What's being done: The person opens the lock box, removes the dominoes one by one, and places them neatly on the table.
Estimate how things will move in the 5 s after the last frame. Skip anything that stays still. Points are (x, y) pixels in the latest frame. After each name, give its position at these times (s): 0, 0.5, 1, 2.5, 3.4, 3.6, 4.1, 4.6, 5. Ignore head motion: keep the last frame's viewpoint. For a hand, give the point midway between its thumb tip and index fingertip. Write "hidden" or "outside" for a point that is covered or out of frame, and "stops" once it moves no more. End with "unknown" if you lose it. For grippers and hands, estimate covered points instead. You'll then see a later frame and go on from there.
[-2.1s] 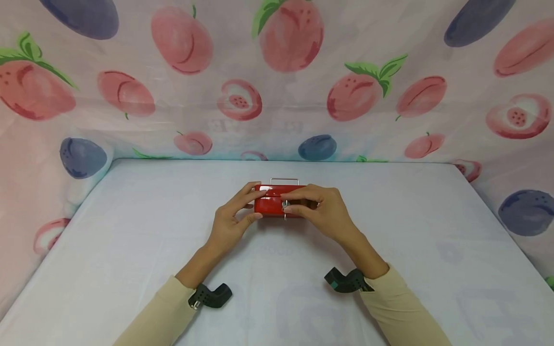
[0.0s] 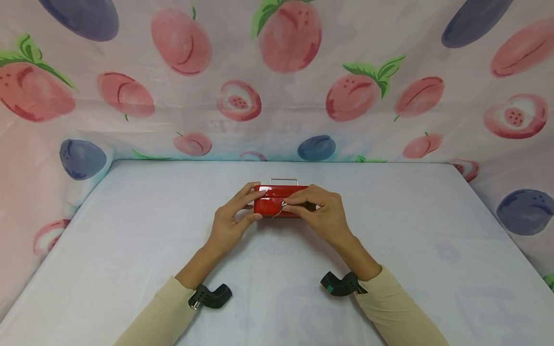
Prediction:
right hand: (288, 205) (288, 206) (287, 206) (286, 207) (310, 191) (310, 194) (309, 199) stops

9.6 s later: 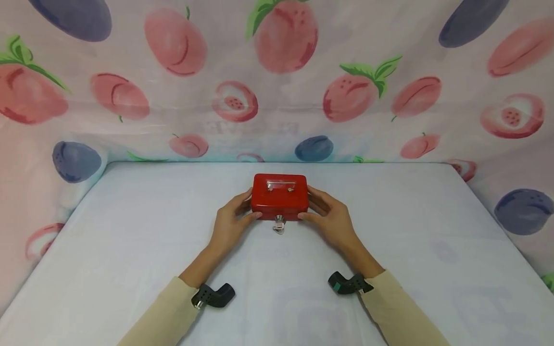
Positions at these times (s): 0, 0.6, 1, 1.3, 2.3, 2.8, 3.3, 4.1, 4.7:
left hand: (258, 201) (258, 200) (258, 199) (259, 199) (257, 198) (256, 197) (256, 197) (255, 194) (255, 186)
right hand: (305, 200) (304, 198) (305, 199) (305, 199) (303, 202) (304, 201) (304, 200) (310, 195) (311, 189)

